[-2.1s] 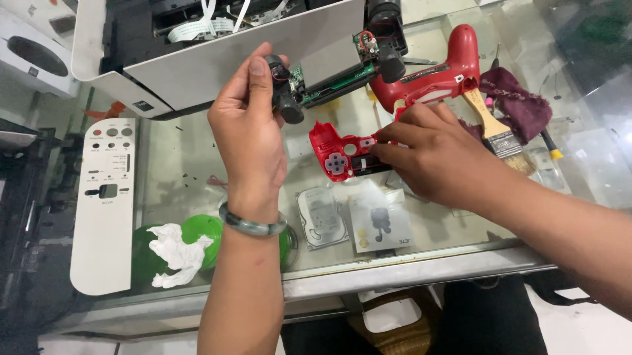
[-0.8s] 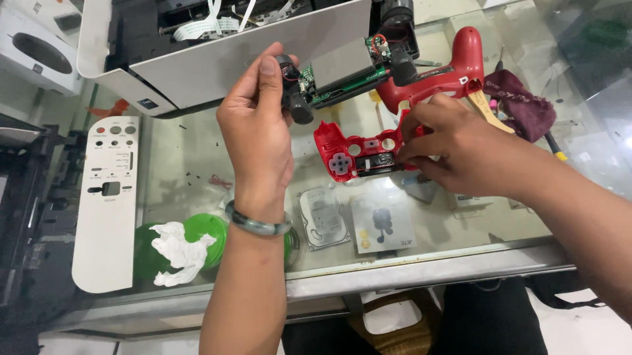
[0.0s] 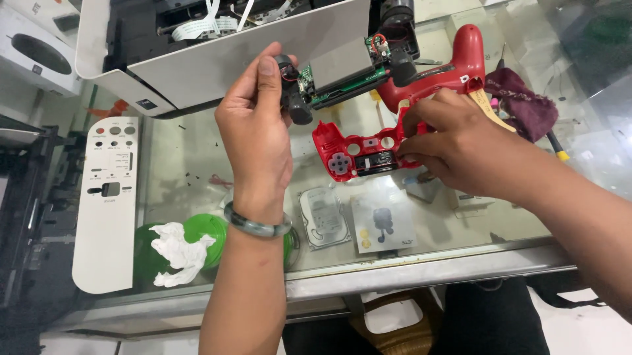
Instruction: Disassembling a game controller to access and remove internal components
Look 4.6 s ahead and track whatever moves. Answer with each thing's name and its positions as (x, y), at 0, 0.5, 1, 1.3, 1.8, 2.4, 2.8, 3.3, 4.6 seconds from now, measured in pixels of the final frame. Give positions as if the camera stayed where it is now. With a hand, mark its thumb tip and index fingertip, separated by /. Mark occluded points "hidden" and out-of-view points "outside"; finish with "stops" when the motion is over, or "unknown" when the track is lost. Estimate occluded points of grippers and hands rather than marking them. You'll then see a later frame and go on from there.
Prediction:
red controller front shell with button pads: (371, 153) (371, 152) (371, 152) (371, 151) (373, 150) (381, 148) (387, 147) (387, 146) (382, 149)
right hand: (419, 147)/(399, 152) (410, 164)/(404, 160) (406, 159)/(405, 161) (418, 154)/(405, 156) (413, 151)/(405, 151) (428, 147)/(418, 149) (423, 142)/(410, 137) (389, 159)/(381, 158) (381, 160)/(371, 160)

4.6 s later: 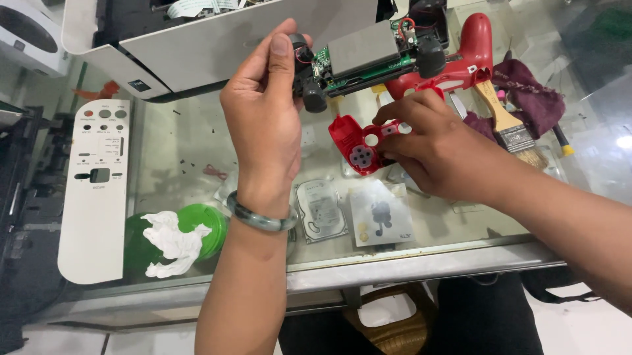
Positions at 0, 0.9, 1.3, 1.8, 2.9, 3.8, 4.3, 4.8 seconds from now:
controller circuit board assembly: (363, 53) (350, 43) (348, 51) (348, 54) (347, 58) (353, 61) (359, 65) (363, 65)
red controller back shell: (443, 70) (443, 70) (438, 73) (454, 59) (473, 34) (505, 19) (495, 25) (503, 18)
left hand: (280, 41)/(292, 24) (274, 38)/(284, 25) (278, 40)/(285, 26) (280, 43)/(289, 31) (288, 50)/(294, 37) (293, 50)/(298, 40) (297, 55)/(304, 42) (298, 49)/(303, 39)
right hand: (388, 149)/(378, 149) (461, 102)/(464, 107) (456, 96)/(430, 44) (464, 78)/(442, 59) (476, 69)/(456, 56) (485, 29)/(488, 4) (453, 55)/(446, 37) (451, 61)/(446, 58)

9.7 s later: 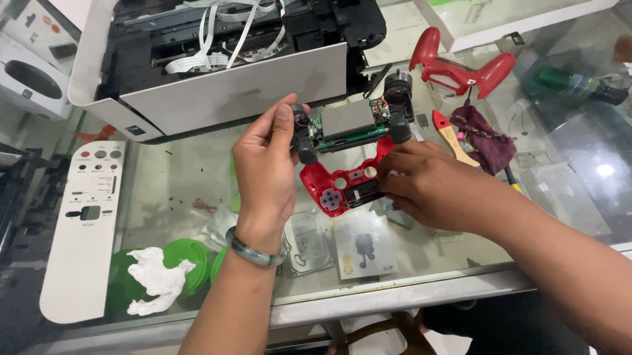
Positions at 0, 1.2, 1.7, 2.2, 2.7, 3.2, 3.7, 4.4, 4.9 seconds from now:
right hand: (392, 200)/(390, 195) (398, 185)/(389, 183) (389, 179)/(387, 179) (399, 176)/(394, 180) (396, 178)/(393, 185) (396, 174)/(393, 181) (392, 173)/(387, 176) (407, 165)/(407, 161) (403, 181)/(397, 177)

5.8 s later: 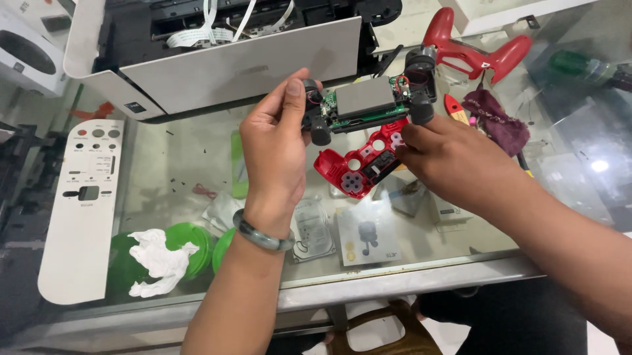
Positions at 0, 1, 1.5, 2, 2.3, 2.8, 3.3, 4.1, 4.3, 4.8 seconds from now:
controller circuit board assembly: (365, 100) (366, 101) (370, 108) (379, 118) (385, 120) (379, 145) (375, 157) (374, 156) (376, 156) (371, 156)
red controller front shell with button pads: (371, 159) (374, 171) stops
left hand: (295, 83)/(307, 72) (295, 83)/(307, 70) (306, 86)/(312, 76) (323, 95)/(331, 86) (336, 101)/(335, 91) (332, 150)/(339, 121) (328, 162)/(343, 144) stops
right hand: (408, 153)/(416, 157) (439, 122)/(436, 128) (428, 131)/(438, 139) (457, 73)/(433, 81) (442, 84)/(427, 98) (419, 115)/(410, 106) (411, 123)/(399, 112) (413, 130)/(398, 119) (412, 120)/(399, 110) (409, 121)/(396, 113)

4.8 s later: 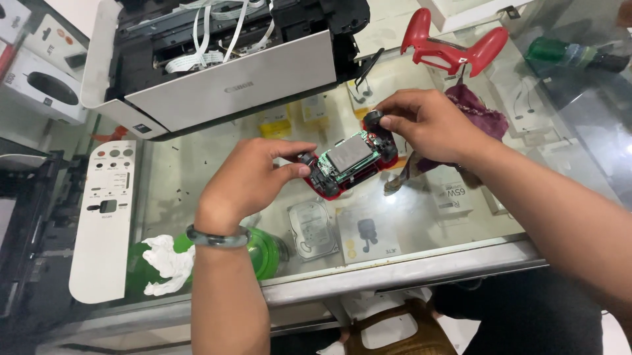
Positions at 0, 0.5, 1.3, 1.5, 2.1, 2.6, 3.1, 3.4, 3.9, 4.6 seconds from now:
controller circuit board assembly: (350, 156) (340, 161) (338, 164) (338, 164) (338, 163) (338, 159) (339, 163) stops
red controller front shell with button pads: (353, 171) (342, 173) stops
left hand: (305, 168)/(317, 146) (294, 163)/(309, 144) (291, 167)/(302, 152) stops
right hand: (385, 121)/(373, 113) (381, 133)/(372, 124) (381, 133)/(371, 127) (381, 134)/(372, 128) (380, 133)/(372, 127) (380, 128)/(369, 109) (382, 135)/(375, 122) (381, 136)/(375, 124) (382, 137)/(378, 126) (380, 146)/(379, 131)

